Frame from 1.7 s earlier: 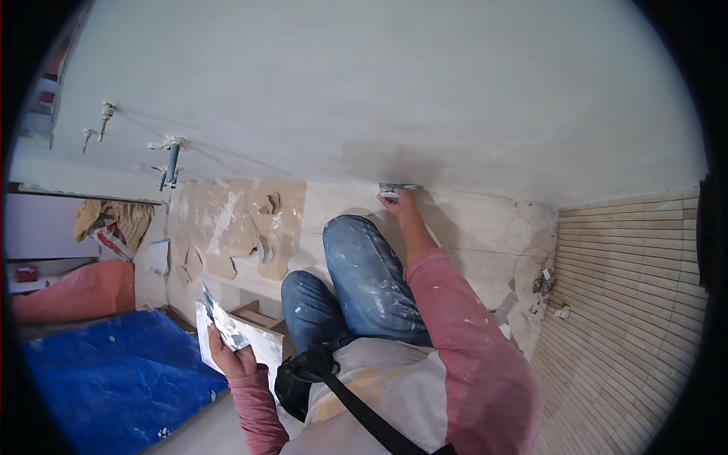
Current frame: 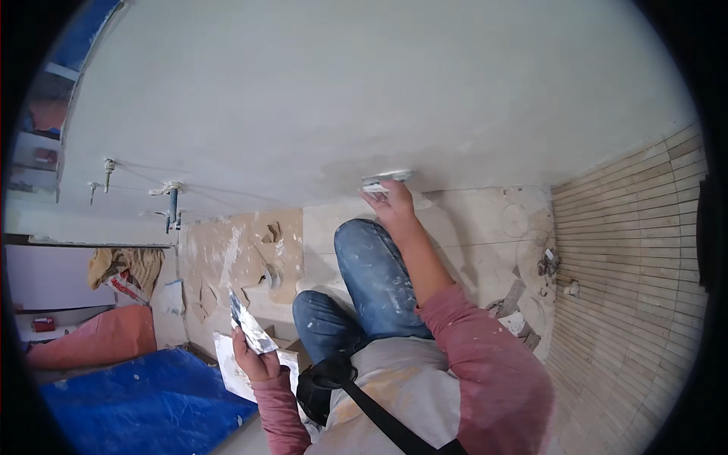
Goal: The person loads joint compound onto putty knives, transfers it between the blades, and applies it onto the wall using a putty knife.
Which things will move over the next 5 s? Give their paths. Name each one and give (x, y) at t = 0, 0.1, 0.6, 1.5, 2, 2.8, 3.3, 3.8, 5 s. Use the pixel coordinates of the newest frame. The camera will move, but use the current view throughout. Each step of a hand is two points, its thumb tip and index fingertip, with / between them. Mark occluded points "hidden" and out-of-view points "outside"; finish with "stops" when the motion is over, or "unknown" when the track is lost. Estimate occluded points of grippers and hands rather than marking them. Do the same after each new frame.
metal putty knife: (250, 325) (257, 317) (263, 287) (245, 302) (262, 305) (257, 295) (255, 325) (252, 333) (249, 339)
metal putty knife: (383, 180) (378, 162) (291, 292) (292, 316) (251, 304) (312, 241) (288, 40) outside (229, 44)
left hand: (237, 331)/(238, 320) (242, 322)/(243, 309) (244, 300)/(246, 287) (230, 321)/(227, 307) (232, 305)/(236, 290) (233, 301)/(233, 282) (238, 329)/(237, 315) (235, 339)/(233, 326) (232, 346)/(231, 332)
right hand: (383, 182)/(383, 177) (374, 166)/(372, 161) (305, 302)/(287, 273) (288, 319)/(267, 297) (289, 313)/(259, 330) (320, 242)/(311, 228) (341, 60)/(283, 12) outside (245, 64)/(195, 49)

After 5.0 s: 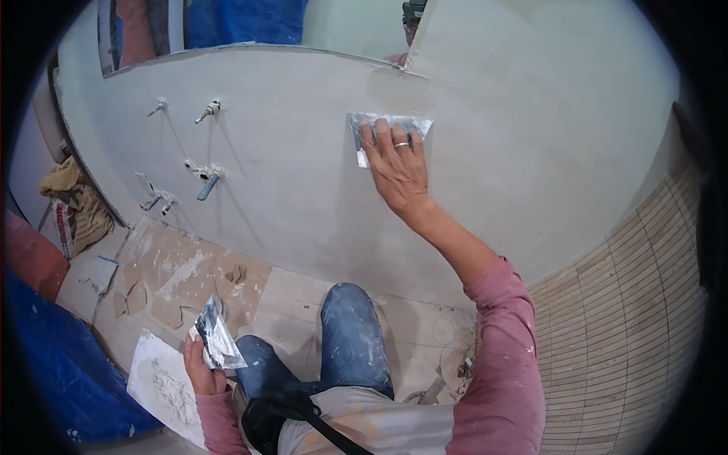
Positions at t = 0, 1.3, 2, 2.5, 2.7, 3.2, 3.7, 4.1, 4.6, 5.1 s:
metal putty knife: (386, 133) (373, 198) (411, 151) (412, 130) (372, 191) (399, 100) (370, 206) (448, 99) (397, 206) (451, 104)
right hand: (381, 147)/(372, 120) (375, 211)/(363, 185) (417, 162)/(404, 137) (402, 150)/(397, 122) (373, 207)/(364, 185) (388, 125)/(377, 97) (364, 218)/(358, 198) (444, 121)/(436, 93) (398, 217)/(391, 193) (448, 122)/(442, 94)

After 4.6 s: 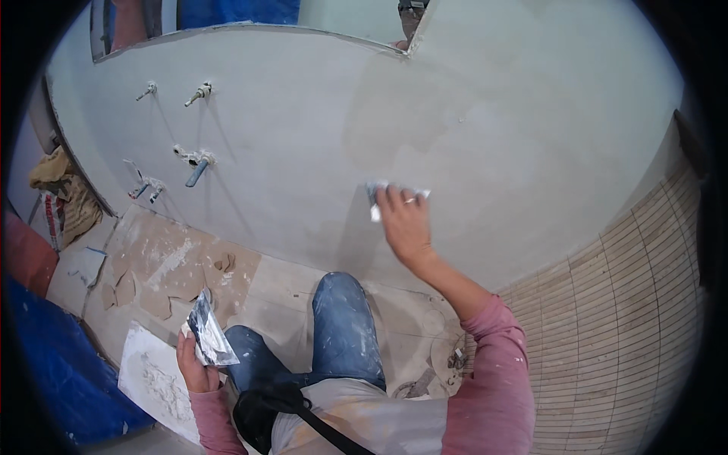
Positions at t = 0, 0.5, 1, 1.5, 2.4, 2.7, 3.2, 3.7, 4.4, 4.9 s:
metal putty knife: (209, 333) (216, 330) (224, 329) (264, 279) hidden hidden (198, 341) (209, 364) (220, 363) (221, 361)
metal putty knife: (394, 196) (456, 94) (365, 208) (299, 277) (265, 290) (263, 308) (304, 290) (379, 16) (338, 205) outside
left hand: (191, 332)/(192, 317) (196, 329)/(198, 315) (204, 326)/(207, 311) (234, 282)/(241, 270) (243, 253)/(241, 251) (243, 266)/(243, 269) (184, 335)/(189, 327) (196, 361)/(198, 356) (206, 361)/(208, 352) (205, 359)/(205, 352)
right hand: (395, 206)/(389, 181) (452, 112)/(448, 83) (374, 225)/(368, 200) (317, 298)/(294, 288) (267, 285)/(262, 279) (269, 306)/(262, 299) (317, 299)/(315, 276) (436, 58)/(402, 6) (342, 216)/(330, 191) (445, 16)/outside

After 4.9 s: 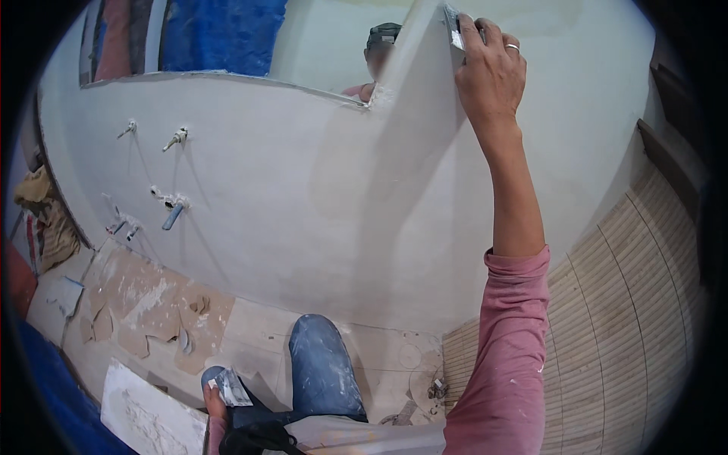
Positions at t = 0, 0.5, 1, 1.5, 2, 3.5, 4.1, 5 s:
metal putty knife: (455, 31) (411, 139) (364, 248) (484, 49) (388, 218) (409, 241) (453, 150) (502, 119)
right hand: (479, 56)/(464, 17) (406, 154)/(396, 127) (362, 258)/(355, 238) (505, 75)/(496, 38) (386, 232)/(378, 211) (415, 249)/(408, 233) (452, 164)/(447, 141) (517, 141)/(513, 114)

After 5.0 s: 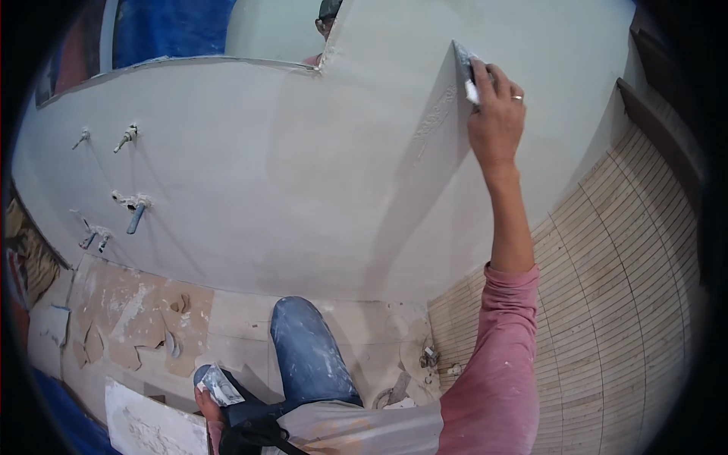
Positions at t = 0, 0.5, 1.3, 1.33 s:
metal putty knife: (468, 73) (375, 224) (370, 170) (360, 183)
right hand: (486, 95)/(480, 67) (377, 237)/(367, 218) (368, 182)/(357, 160) (366, 194)/(355, 173)

